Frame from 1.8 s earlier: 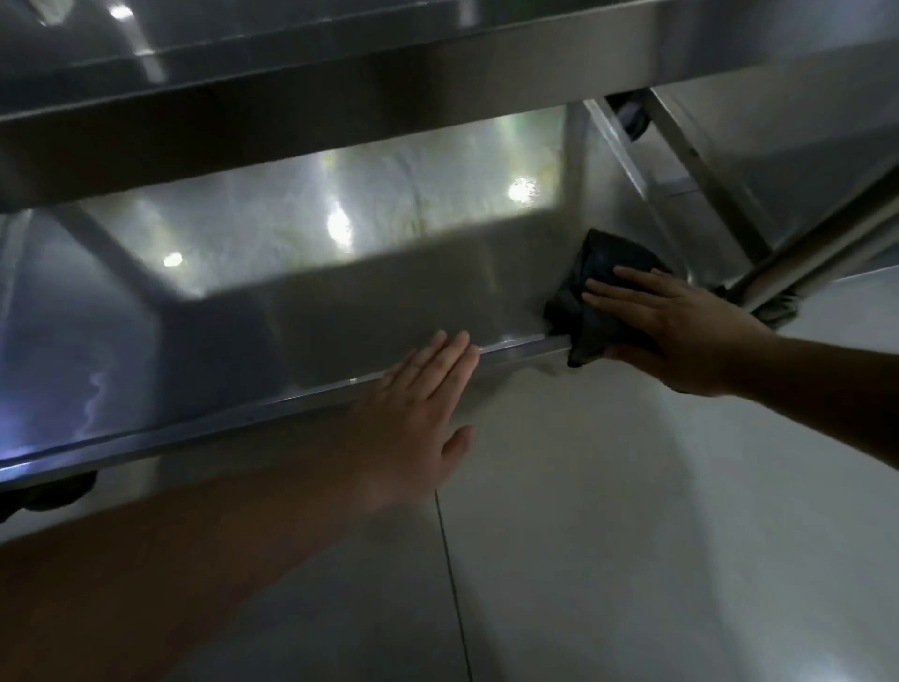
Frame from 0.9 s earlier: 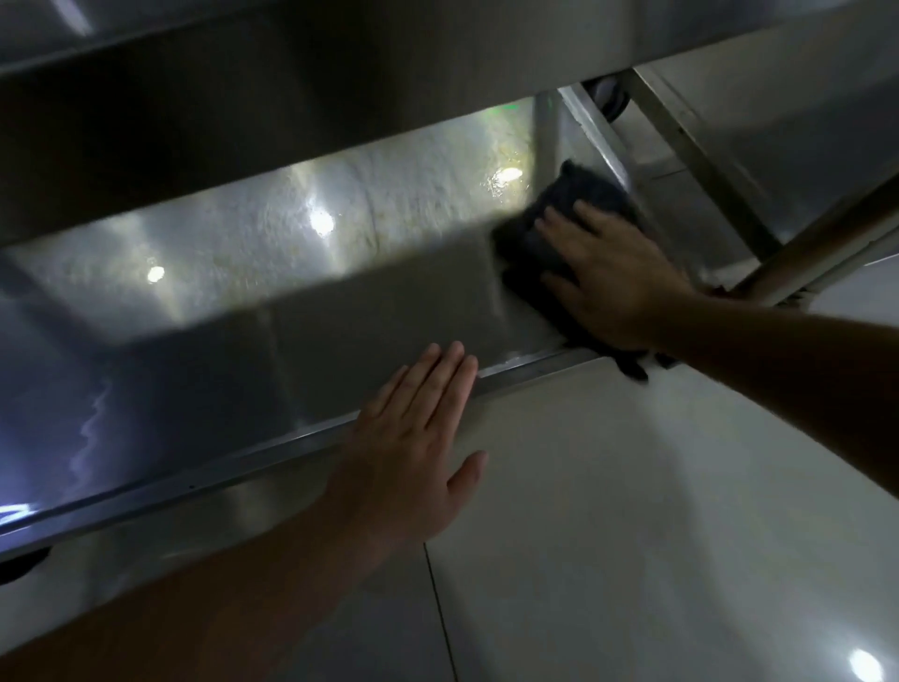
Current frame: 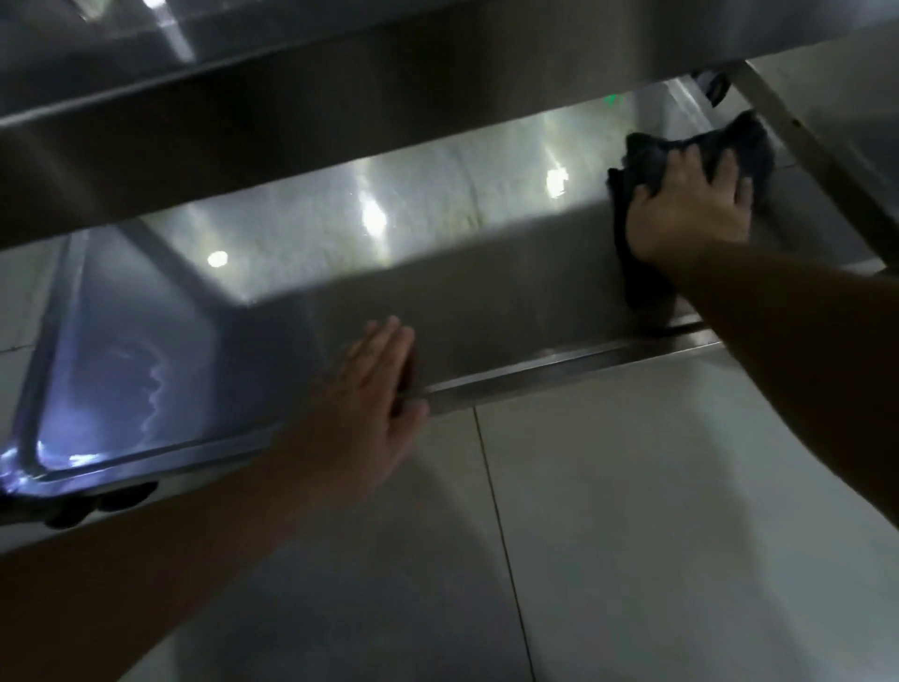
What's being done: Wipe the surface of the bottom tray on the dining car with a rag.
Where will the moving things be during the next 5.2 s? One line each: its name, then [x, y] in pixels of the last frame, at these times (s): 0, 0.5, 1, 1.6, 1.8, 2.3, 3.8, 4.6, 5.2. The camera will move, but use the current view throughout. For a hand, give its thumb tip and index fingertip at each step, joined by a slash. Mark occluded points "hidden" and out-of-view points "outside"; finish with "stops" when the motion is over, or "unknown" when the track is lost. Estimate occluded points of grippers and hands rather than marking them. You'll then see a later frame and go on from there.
dark grey rag: [681, 197] [452, 240] [365, 260] [415, 270] [222, 309] [188, 402] [470, 349] [498, 649] hidden
left hand: [422, 399]/[402, 334] [230, 387]/[200, 356] [204, 392]/[178, 357] [120, 418]/[93, 387] [109, 419]/[84, 390] [82, 416]/[61, 387] [252, 427]/[241, 370] outside/[297, 567] unknown
right hand: [643, 191]/[681, 157] [427, 245]/[442, 205] [321, 268]/[369, 226] [366, 262]/[418, 226] [168, 324]/[210, 269] [168, 442]/[155, 397] [493, 405]/[455, 344] outside/[521, 648] unknown

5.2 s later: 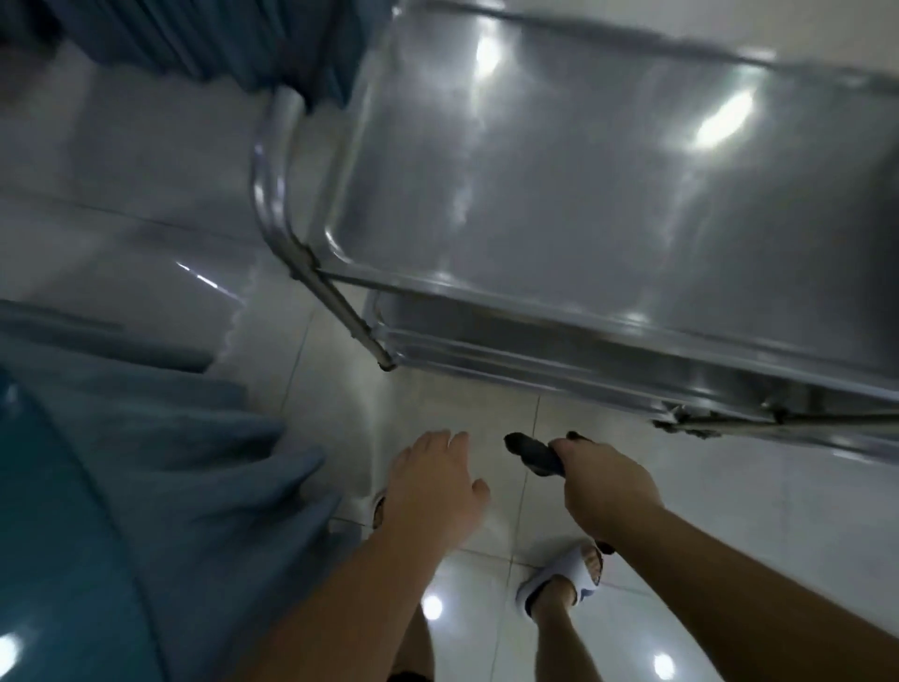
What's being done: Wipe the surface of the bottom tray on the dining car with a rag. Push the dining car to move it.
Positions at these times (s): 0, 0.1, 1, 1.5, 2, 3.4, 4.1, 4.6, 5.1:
dark grey rag: [541, 457] [509, 438] outside outside outside outside outside outside outside
left hand: [478, 472]/[463, 427] [443, 461]/[426, 415] outside outside outside outside outside outside outside
right hand: [580, 479]/[551, 463] [549, 459]/[521, 442] outside outside outside outside outside outside outside

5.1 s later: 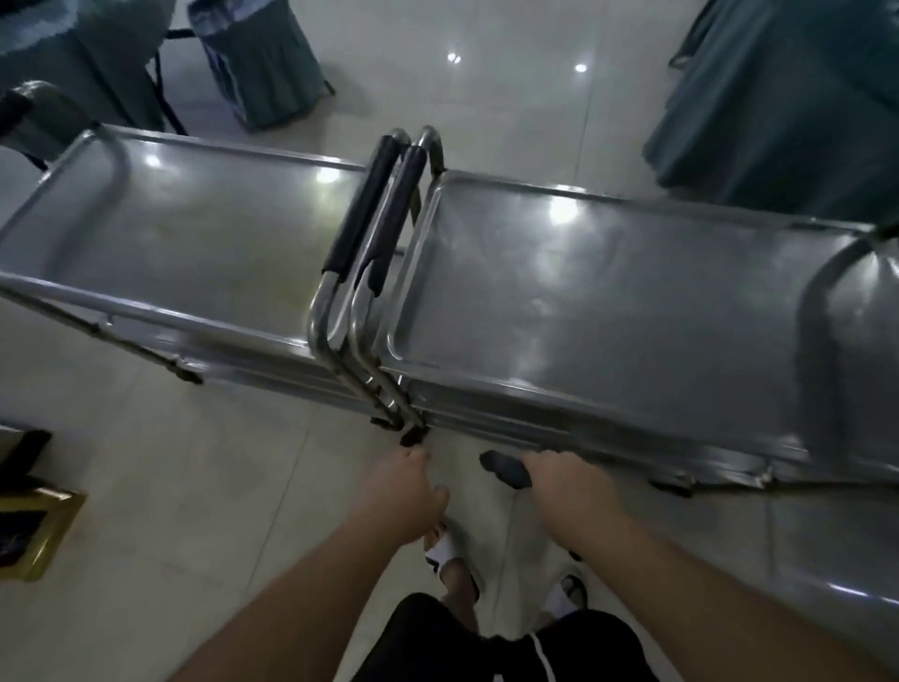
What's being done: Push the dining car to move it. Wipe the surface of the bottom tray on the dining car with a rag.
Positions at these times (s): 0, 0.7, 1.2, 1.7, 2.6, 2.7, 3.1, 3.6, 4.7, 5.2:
dark grey rag: [511, 471] [487, 476] [470, 422] [443, 390] [475, 394] [444, 397] [527, 386] [446, 411] [448, 413] [489, 424]
left hand: [444, 479]/[426, 450] [442, 484]/[434, 463] [438, 448]/[434, 437] [422, 431]/[415, 432] [423, 412]/[423, 417] [423, 411]/[424, 416] [423, 412]/[422, 415] [424, 411]/[423, 415] [423, 410]/[418, 413] [455, 445]/[453, 434]
right hand: [548, 485]/[529, 469] [501, 483]/[496, 477] [484, 431]/[477, 425] [453, 400]/[447, 389] [460, 397]/[474, 381] [433, 403]/[438, 383] [510, 384]/[528, 373] [441, 421]/[434, 404] [441, 432]/[438, 412] [483, 443]/[478, 423]

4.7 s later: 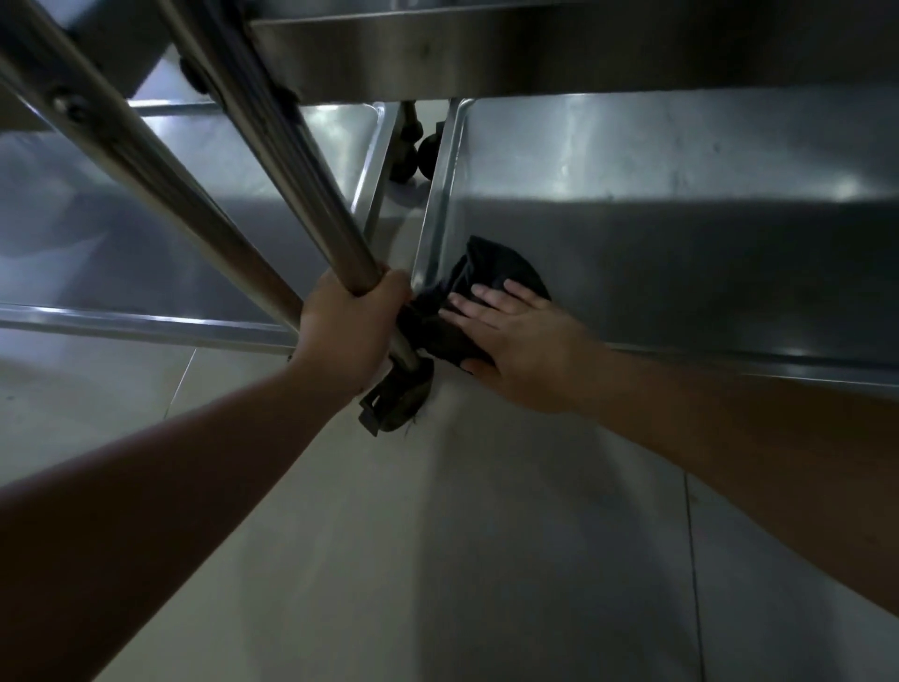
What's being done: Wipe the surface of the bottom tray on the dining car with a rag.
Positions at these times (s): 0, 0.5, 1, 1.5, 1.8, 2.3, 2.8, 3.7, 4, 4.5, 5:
dark grey rag: [478, 298] [607, 313] [801, 325] outside outside outside outside outside outside [887, 255] outside
left hand: [397, 279]/[386, 299] [515, 386]/[502, 354] [688, 401]/[668, 311] [838, 433]/[831, 331] outside [883, 446]/[877, 344] [870, 436]/[866, 343] [851, 441]/[868, 347] [845, 448]/[869, 349] [861, 453]/[882, 346] [869, 450]/outside
right hand: [464, 357]/[447, 306] [599, 371]/[569, 316] [812, 391]/[760, 332] outside outside outside outside outside outside [867, 289]/[839, 239] outside

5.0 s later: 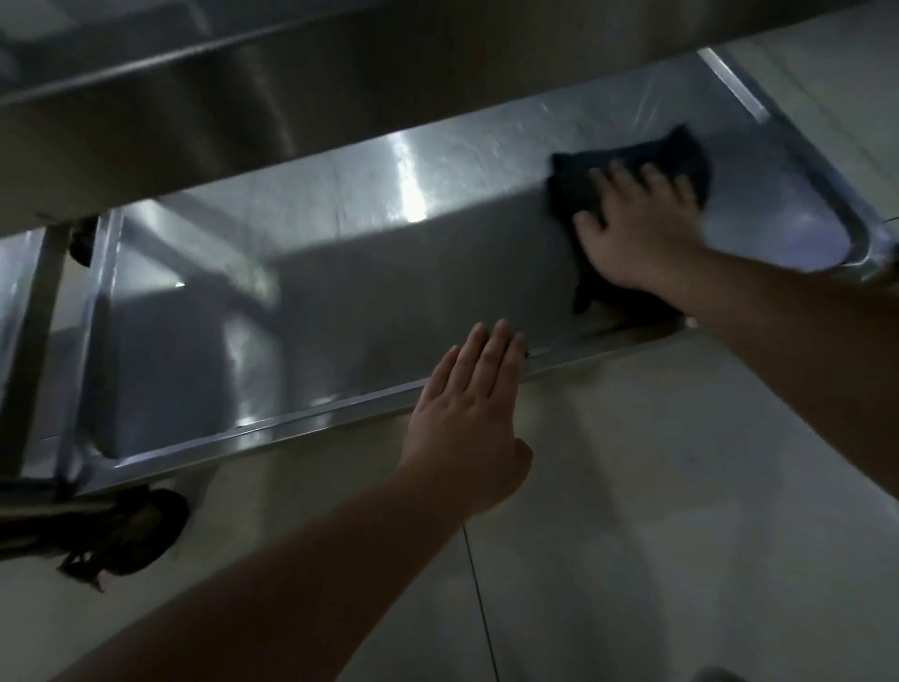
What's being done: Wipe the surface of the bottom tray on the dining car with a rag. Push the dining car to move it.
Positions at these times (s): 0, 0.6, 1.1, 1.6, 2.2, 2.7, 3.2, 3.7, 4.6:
dark grey rag: [625, 204] [615, 201] [369, 316] [410, 193] [355, 348] [398, 364] [368, 415] [295, 588] hidden
left hand: [529, 432]/[516, 325] [279, 394]/[251, 343] [268, 393]/[245, 343] [270, 391]/[239, 344] [263, 390]/[226, 345] [270, 389]/[233, 342] [253, 433]/[236, 367] outside/[120, 556] unknown
right hand: [577, 213]/[597, 172] [562, 201]/[592, 167] [374, 370]/[345, 319] [359, 206]/[390, 166] [369, 428]/[337, 351] [428, 409]/[381, 376] [399, 415]/[355, 413] [395, 582]/[329, 584] unknown

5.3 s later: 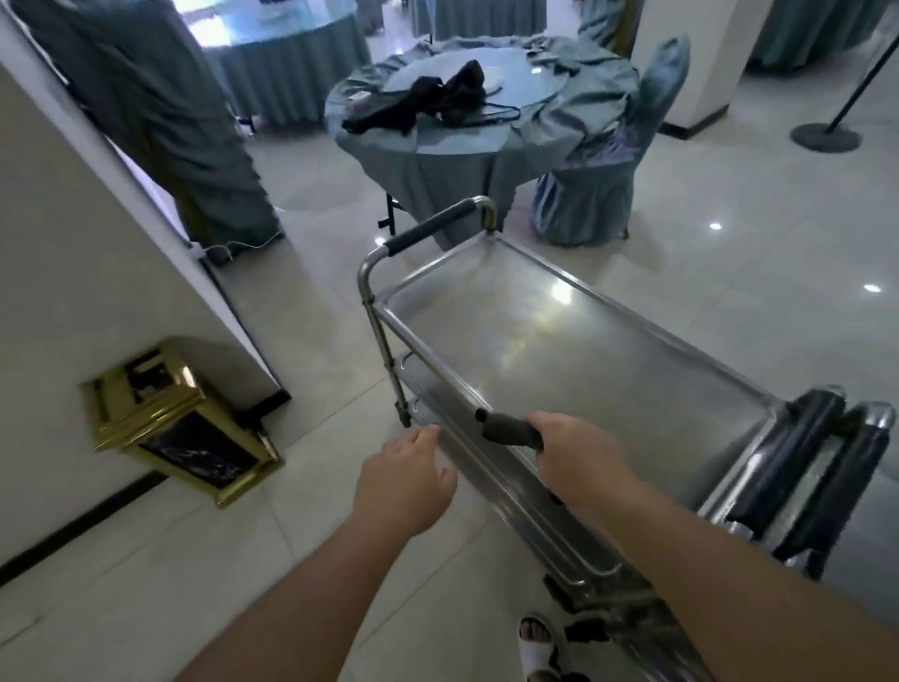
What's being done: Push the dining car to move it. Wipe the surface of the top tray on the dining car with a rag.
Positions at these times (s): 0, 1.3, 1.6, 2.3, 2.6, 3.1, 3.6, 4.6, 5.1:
dark grey rag: [517, 432] [421, 263] [435, 256] [441, 262] [402, 301] [479, 249] [468, 270] [499, 275] [454, 330]
left hand: [450, 459]/[434, 419] [383, 252]/[389, 245] [411, 230]/[419, 223] [442, 217]/[456, 212] [446, 225]/[460, 209] [445, 222]/[458, 208] [445, 225]/[458, 211] [451, 228]/[460, 215] [454, 228]/[462, 215]
right hand: [546, 443]/[528, 433] [432, 269]/[427, 269] [444, 263]/[438, 262] [429, 273]/[443, 261] [373, 295]/[391, 293] [454, 246]/[475, 244] [448, 264]/[467, 263] [484, 269]/[505, 267] [437, 331]/[459, 319]

